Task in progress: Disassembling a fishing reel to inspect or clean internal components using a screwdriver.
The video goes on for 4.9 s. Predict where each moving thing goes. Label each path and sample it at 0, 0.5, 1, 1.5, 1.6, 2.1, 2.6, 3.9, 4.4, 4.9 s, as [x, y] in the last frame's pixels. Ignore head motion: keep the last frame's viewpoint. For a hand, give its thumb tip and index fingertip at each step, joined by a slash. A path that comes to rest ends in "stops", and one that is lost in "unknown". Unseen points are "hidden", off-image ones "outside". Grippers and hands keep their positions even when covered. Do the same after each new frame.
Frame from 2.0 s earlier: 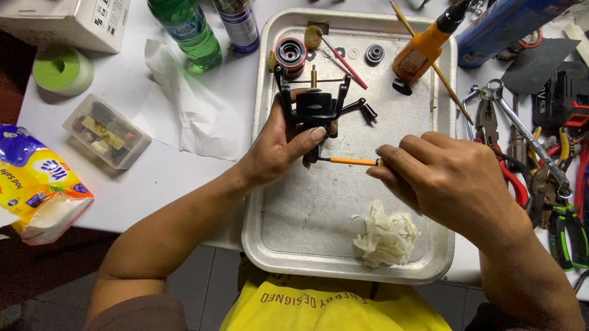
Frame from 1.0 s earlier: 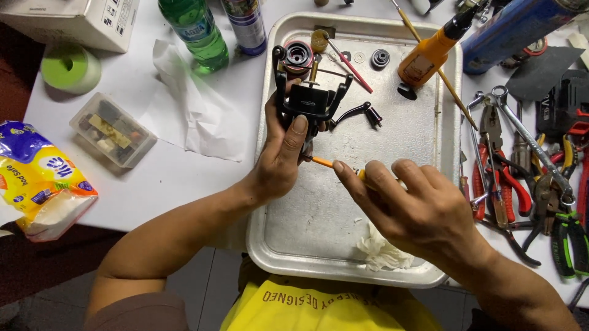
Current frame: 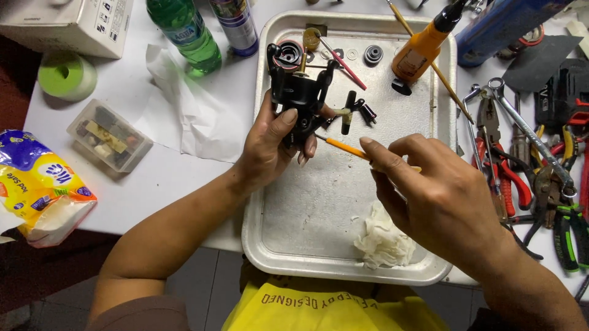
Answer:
black spinning fishing reel body: [299, 99] [301, 107] [303, 109] [303, 113] [303, 113] [302, 114] [299, 117] [302, 117] [306, 123] [304, 125]
orange screwdriver: [370, 158] [363, 148] [362, 148] [370, 155] [371, 155] [368, 148] [366, 147] [363, 153] stops
left hand: [294, 113]/[303, 93] [296, 125]/[308, 100] [298, 127]/[310, 100] [304, 140]/[301, 100] [305, 142]/[303, 103] [301, 140]/[295, 95] [301, 141]/[292, 103] [302, 143]/[300, 102] [308, 145]/[307, 105] [311, 146]/[306, 106]
right hand: [378, 169]/[364, 142] [373, 159]/[365, 147] [373, 159]/[365, 149] [374, 153]/[357, 149] [361, 158]/[354, 146] [357, 157]/[376, 143] [353, 163]/[367, 145] [353, 184]/[355, 140] [357, 176]/[355, 136] [357, 174]/[352, 143]

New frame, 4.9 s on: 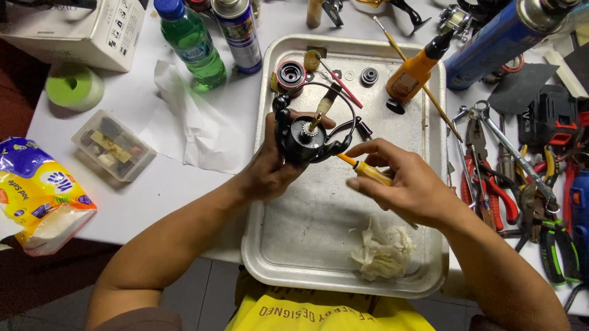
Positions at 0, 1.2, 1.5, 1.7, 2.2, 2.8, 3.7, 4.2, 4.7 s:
black spinning fishing reel body: [306, 140] [305, 137] [306, 141] [307, 143] [265, 103] [283, 119] [296, 126] [302, 132] [288, 119]
orange screwdriver: [364, 169] [340, 160] [361, 175] [354, 170] [321, 190] [334, 152] [358, 163] [333, 156] [344, 171]
left hand: [311, 160]/[308, 122] [304, 161]/[309, 122] [306, 163]/[312, 124] [308, 165]/[314, 127] [258, 125]/[293, 95] [280, 143]/[309, 104] [293, 151]/[298, 92] [298, 158]/[310, 112] [290, 145]/[295, 99]
right hand: [354, 187]/[349, 158] [352, 176]/[340, 162] [346, 177]/[340, 162] [346, 179]/[338, 162] [337, 203]/[325, 190] [355, 178]/[340, 148] [358, 174]/[340, 152] [346, 181]/[334, 152] [341, 180]/[331, 155]

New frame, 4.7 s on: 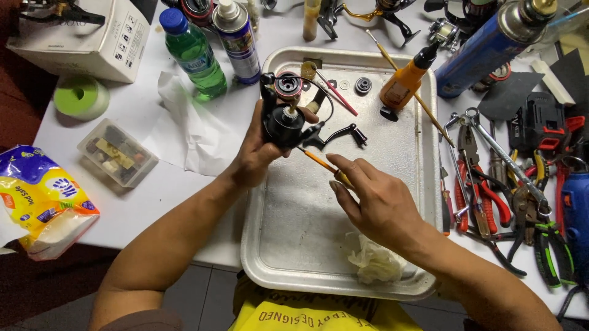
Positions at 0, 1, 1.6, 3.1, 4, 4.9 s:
black spinning fishing reel body: [284, 125] [289, 147] [363, 140] [370, 121] [367, 126] [374, 123]
orange screwdriver: [339, 175] [328, 200] stops
black reel crank handle: [340, 133] [340, 133] [313, 132] [319, 144] [322, 148] [334, 153]
left hand: [287, 150]/[291, 106] [289, 171]/[318, 125] [332, 177]/[348, 122] [301, 138]/[306, 133] [301, 129]/[303, 124] [327, 165]/[329, 160]
right hand: [336, 184]/[326, 159] [337, 189]/[333, 141] [429, 138]/[405, 181] [419, 126]/[401, 170] [413, 147]/[402, 192] [422, 150]/[395, 197]

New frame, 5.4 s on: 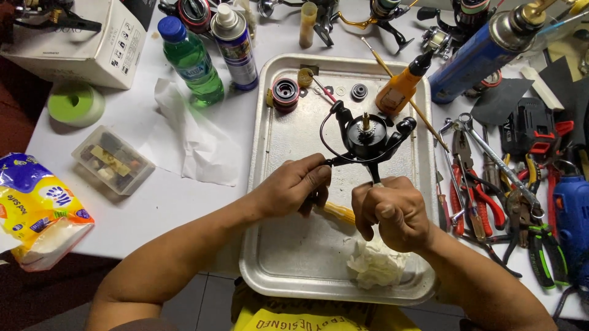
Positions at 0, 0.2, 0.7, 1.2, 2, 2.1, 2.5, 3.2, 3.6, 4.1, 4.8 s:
black spinning fishing reel body: [366, 138] [361, 142] [347, 153] [348, 150] [385, 124] [385, 123] [386, 123] [370, 134] [355, 142] [373, 124] [364, 129]
black reel crank handle: [328, 164] [309, 192] [303, 200] [313, 165] [338, 160] [342, 165] [337, 156] [323, 152] [318, 158] [335, 159] [322, 151]
left hand: [328, 168]/[328, 187] [325, 164]/[330, 187] [328, 158]/[320, 198] [295, 137]/[292, 123] [319, 194]/[324, 184] [323, 205]/[333, 203] [320, 184]/[318, 170] [301, 138]/[299, 128] [301, 134]/[296, 131] [321, 187]/[317, 177] [302, 145]/[299, 138]
right hand: [381, 203]/[372, 231] [367, 211]/[369, 236] [353, 226]/[340, 224] [386, 189]/[386, 224] [436, 170]/[406, 211] [428, 157]/[403, 201] [436, 153]/[409, 199] [418, 162]/[402, 203] [407, 170]/[397, 210] [429, 163]/[402, 207] [419, 172]/[398, 214]

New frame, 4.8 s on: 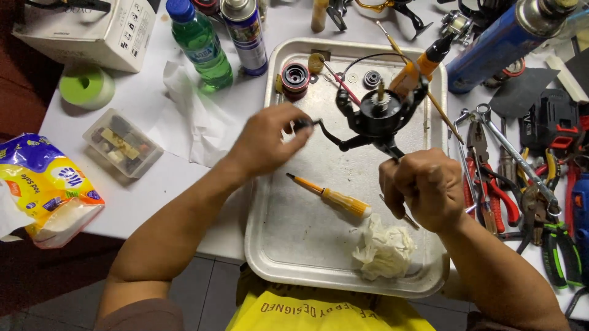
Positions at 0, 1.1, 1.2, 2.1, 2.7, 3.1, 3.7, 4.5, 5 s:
black spinning fishing reel body: [379, 115] [362, 129] [358, 130] [397, 115] [339, 165] [336, 174] [319, 175] [279, 233] [324, 178]
black reel crank handle: [332, 138] [328, 179] [326, 179] [350, 151] [289, 244] [238, 200] [293, 239] [223, 168] [306, 225]
left hand: [312, 131]/[310, 124] [334, 173]/[335, 112] [333, 172]/[335, 112] [317, 184]/[325, 153] [274, 256]/[281, 240] [230, 205]/[247, 222] [286, 251]/[295, 260] [211, 177]/[231, 191] [303, 236]/[321, 221]
right hand: [436, 161]/[409, 205] [381, 196]/[380, 221] [375, 201]/[375, 219] [424, 191]/[407, 219] [361, 283]/[386, 273] [369, 277]/[376, 283] [328, 272]/[354, 276] [336, 290]/[355, 305] [345, 289]/[360, 281]

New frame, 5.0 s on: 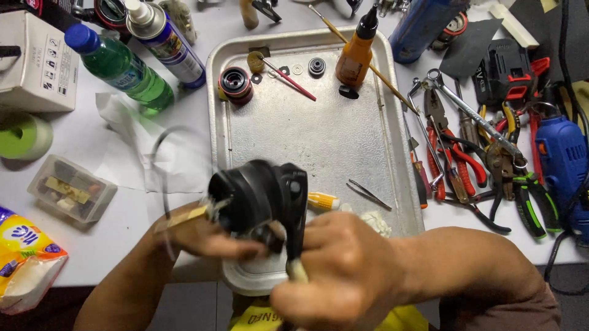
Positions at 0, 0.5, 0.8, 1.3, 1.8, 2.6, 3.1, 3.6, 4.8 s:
black spinning fishing reel body: [253, 195] [320, 116] [324, 116] [330, 107] [328, 113] [336, 106] [331, 113] [333, 106] [318, 114]
black reel crank handle: [265, 237] [279, 141] [288, 141] [308, 157] [297, 136] [302, 137] [305, 150] [309, 142] [283, 132]
left hand: [263, 250]/[282, 228] [242, 134]/[249, 136] [263, 138]/[270, 132] [302, 220]/[296, 208] [282, 137]/[275, 143] [272, 146]/[267, 143] [288, 185]/[295, 171] [287, 173]/[281, 170] [246, 115]/[241, 114]
right hand: [284, 314]/[311, 294] [371, 124]/[369, 181] [376, 109]/[370, 167] [388, 97]/[377, 154] [384, 102]/[380, 158] [408, 103]/[388, 166] [387, 111]/[383, 167] [396, 108]/[385, 158] [381, 122]/[374, 169]

